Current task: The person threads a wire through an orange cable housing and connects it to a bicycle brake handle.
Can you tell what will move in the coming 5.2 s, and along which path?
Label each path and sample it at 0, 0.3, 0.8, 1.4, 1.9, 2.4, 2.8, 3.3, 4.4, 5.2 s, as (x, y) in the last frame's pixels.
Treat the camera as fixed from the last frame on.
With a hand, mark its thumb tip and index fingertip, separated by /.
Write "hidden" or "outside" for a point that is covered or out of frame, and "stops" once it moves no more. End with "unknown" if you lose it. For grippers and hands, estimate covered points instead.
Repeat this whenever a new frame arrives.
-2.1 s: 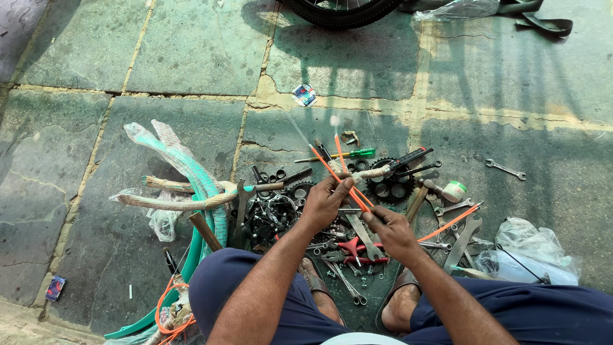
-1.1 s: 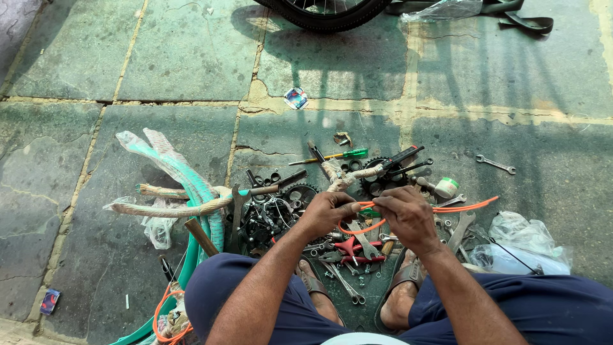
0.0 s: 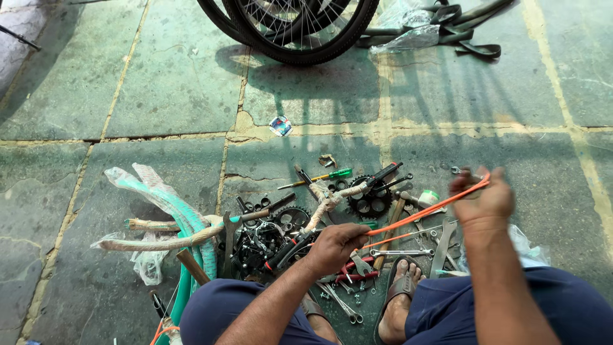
short orange cable housing: (421, 213) (452, 125) (323, 211) (215, 161) (270, 236) (239, 229) (238, 237) (256, 235) (270, 217) (284, 236)
long orange cable housing: (412, 220) (395, 270) (357, 220) (363, 256) (336, 298) stops
thin steel brake wire: hidden hidden hidden (4, 138) (358, 218) (389, 185) (420, 161) (458, 130) hidden (403, 198)
wrapped handlebar with black grips and brake levers: (330, 199) (330, 199) (330, 199) (330, 199) (330, 199) (330, 199) (330, 199) (330, 199) (344, 181) (309, 204)
left hand: (367, 239)/(370, 231) (364, 216)/(363, 197) (298, 170)/(308, 158) (116, 144)/(133, 112) (341, 229)/(346, 216) (308, 211)/(313, 202) (308, 212)/(310, 204) (249, 189)/(248, 185) (263, 186)/(259, 184) (320, 188)/(307, 173)
right hand: (504, 172)/(474, 164) (454, 163)/(439, 163) (355, 236)/(345, 236) (487, 188)/(492, 189) (361, 225)/(357, 212) (448, 188)/(433, 188) (480, 160)/(456, 164) (510, 143)/(489, 144) (355, 174)/(358, 172) (361, 173)/(356, 171)

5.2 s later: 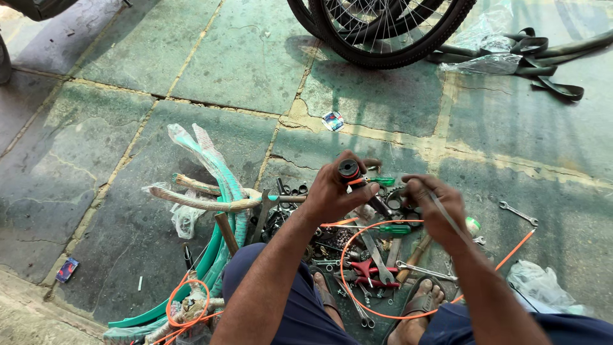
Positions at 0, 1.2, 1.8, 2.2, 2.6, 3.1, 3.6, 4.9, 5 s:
short orange cable housing: (330, 224) (322, 213) (349, 153) (350, 153) (352, 152) (352, 153) (355, 155) (320, 173) (319, 175)
thin steel brake wire: (448, 218) (483, 243) (443, 264) (457, 251) (447, 263) (448, 265) (456, 234) (434, 212) (404, 240)
wrapped handlebar with black grips and brake levers: (372, 199) (342, 187) (343, 190) (344, 190) (344, 191) (344, 191) (346, 191) (368, 186) (367, 190)
left hand: (376, 188)/(365, 172) (351, 159)/(338, 141) (368, 159)/(348, 143) (369, 160)/(349, 144) (370, 161)/(349, 143) (370, 160)/(350, 143) (372, 159)/(352, 140) (382, 142)/(384, 132) (389, 141)/(391, 126)
right hand: (412, 185)/(405, 182) (422, 213)/(430, 204) (385, 208)/(388, 204) (385, 205)/(392, 203) (387, 209)/(391, 208) (388, 209)/(393, 210) (387, 202)/(395, 205) (375, 190)/(377, 186) (380, 201)/(376, 201)

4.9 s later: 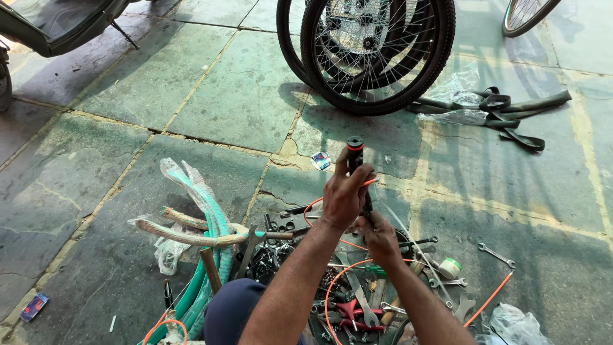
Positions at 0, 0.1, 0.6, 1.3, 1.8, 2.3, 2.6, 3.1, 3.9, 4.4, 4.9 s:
short orange cable housing: (312, 202) (311, 204) (330, 250) (330, 252) (326, 251) (327, 246) (326, 246) (323, 248) (320, 242) (317, 242) (312, 238)
thin steel brake wire: (417, 244) (389, 272) (396, 222) (417, 208) (383, 204) (387, 205) (386, 206) (387, 207) (384, 211) (390, 208) (369, 241)
left hand: (369, 175)/(371, 167) (375, 175)/(377, 162) (385, 186)/(385, 169) (380, 182)/(378, 169) (377, 179)/(376, 167) (380, 197)/(379, 172) (379, 208)/(381, 177) (377, 209)/(380, 175) (373, 208)/(375, 178) (368, 203)/(369, 175) (363, 206)/(366, 177)
right hand: (362, 222)/(364, 218) (366, 233)/(363, 233) (380, 212)/(395, 193) (406, 212)/(400, 202) (393, 213)/(391, 208) (392, 208)/(393, 203) (391, 210)/(392, 206) (391, 210)/(393, 209) (380, 211)/(389, 214) (372, 226)/(391, 205) (367, 251)/(365, 247)

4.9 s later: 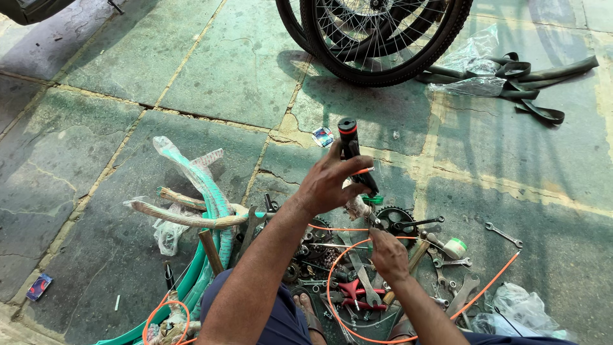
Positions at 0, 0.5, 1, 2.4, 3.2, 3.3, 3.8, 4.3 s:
short orange cable housing: (315, 226) (272, 237) (220, 292) (213, 261) (307, 226) (303, 230) (296, 233) (299, 233)
thin steel brake wire: (374, 225) (377, 235) (355, 222) hidden (445, 270) (486, 269) (456, 304) (460, 300)
wrapped handlebar with black grips and brake levers: (356, 203) (316, 220) (299, 268) (322, 302) stops
left hand: (368, 192)/(372, 161) (301, 193)/(283, 159) (242, 306)/(231, 283) (241, 241)/(229, 223) (376, 257)/(380, 245) stops
right hand: (372, 235)/(369, 231) (411, 245)/(409, 242) (516, 234)/(522, 222) unknown

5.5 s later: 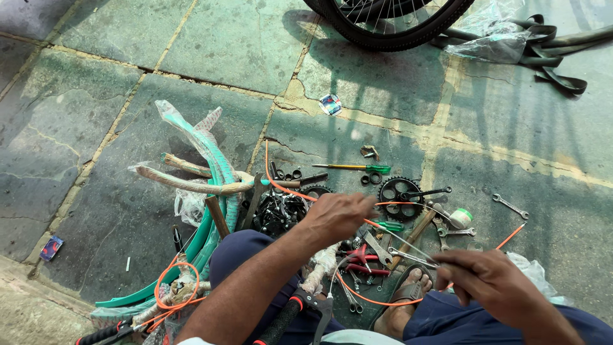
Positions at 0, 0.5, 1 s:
short orange cable housing: (308, 197) (352, 194) (419, 197)
thin steel brake wire: (414, 249) (407, 252) (457, 331)
left hand: (379, 216)/(369, 209) (399, 219)/(393, 215) (447, 291)/(451, 282)
right hand: (437, 267)/(425, 254) (420, 256)/(421, 241) (427, 218)/(407, 221)

